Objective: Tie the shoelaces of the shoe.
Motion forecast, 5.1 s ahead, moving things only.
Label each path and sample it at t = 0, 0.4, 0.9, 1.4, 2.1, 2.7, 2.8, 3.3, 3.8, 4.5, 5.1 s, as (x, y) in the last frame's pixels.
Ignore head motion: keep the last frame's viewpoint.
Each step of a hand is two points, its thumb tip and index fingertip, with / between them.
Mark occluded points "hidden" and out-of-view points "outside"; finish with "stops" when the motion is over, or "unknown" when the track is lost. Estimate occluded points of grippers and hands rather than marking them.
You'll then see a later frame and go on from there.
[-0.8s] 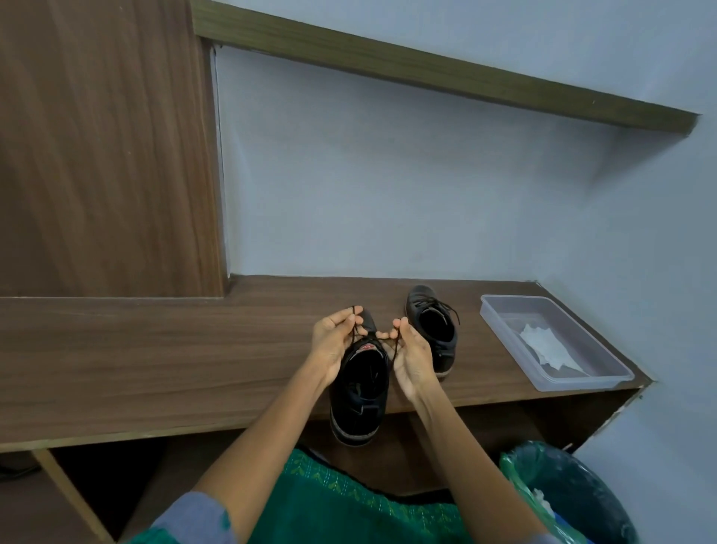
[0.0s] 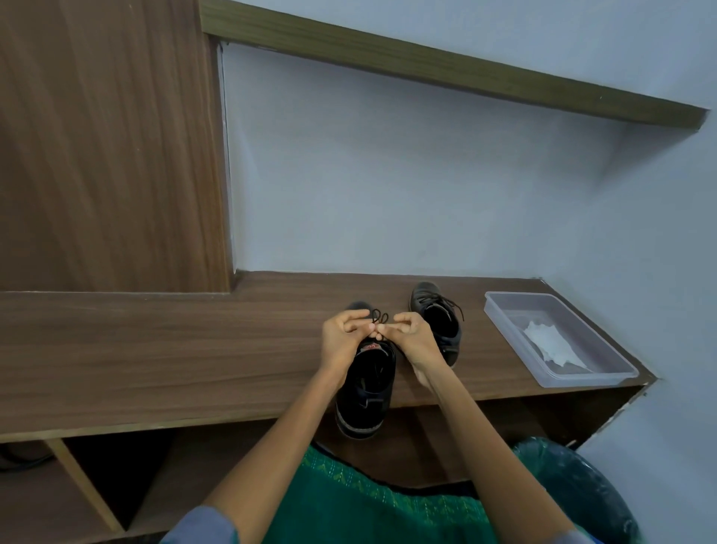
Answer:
black lace-up shoe: (365, 375) (365, 376) (364, 376) (364, 376) (364, 383) (365, 383) (364, 383) (363, 382) (364, 382) (365, 382) (377, 329)
left hand: (373, 326)/(367, 312) (377, 330)/(377, 322) (377, 328)/(374, 325) (375, 336)/(372, 331) (374, 320)/(385, 327) (377, 339)/(388, 336) (376, 340)/(386, 336) (360, 338)/(371, 332) (347, 342)/(357, 334) (351, 345)/(366, 342) (371, 317)/(377, 308)
right hand: (379, 326)/(386, 318) (378, 324)/(371, 321) (379, 326)/(372, 321) (381, 328)/(370, 324) (382, 334)/(383, 327) (391, 338)/(391, 333) (387, 339)/(387, 332) (402, 346)/(405, 342) (412, 356)/(421, 357) (375, 382)/(392, 383) (398, 324)/(404, 333)

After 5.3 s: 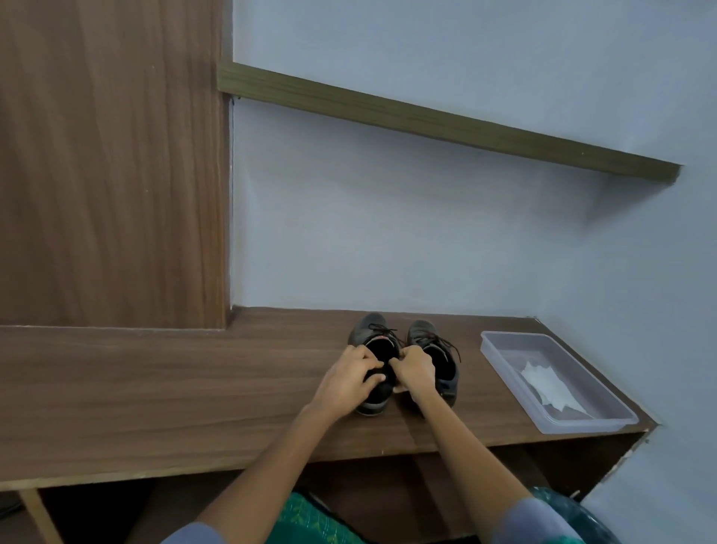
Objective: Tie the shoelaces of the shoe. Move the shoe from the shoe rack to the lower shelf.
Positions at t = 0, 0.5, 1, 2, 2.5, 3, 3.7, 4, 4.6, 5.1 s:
black lace-up shoe: (374, 359) (380, 356) (381, 341) (386, 318) (382, 318) (366, 364) outside outside (315, 496) (305, 469)
black lace-up shoe: (434, 359) (432, 363) (422, 351) (426, 322) (423, 325) (423, 368) (473, 538) outside (359, 490) (343, 470)
left hand: (383, 370)/(383, 355) (390, 371)/(391, 358) (382, 359)/(390, 352) (386, 361)/(392, 346) (377, 359)/(386, 348) (362, 447)/(368, 433) outside outside outside (310, 505)/(312, 489)
right hand: (391, 359)/(397, 369) (419, 390)/(436, 371) (419, 376)/(418, 364) (416, 362)/(420, 356) (416, 369)/(422, 361) (421, 453)/(427, 444) outside outside outside/(363, 538) (342, 514)/(349, 502)

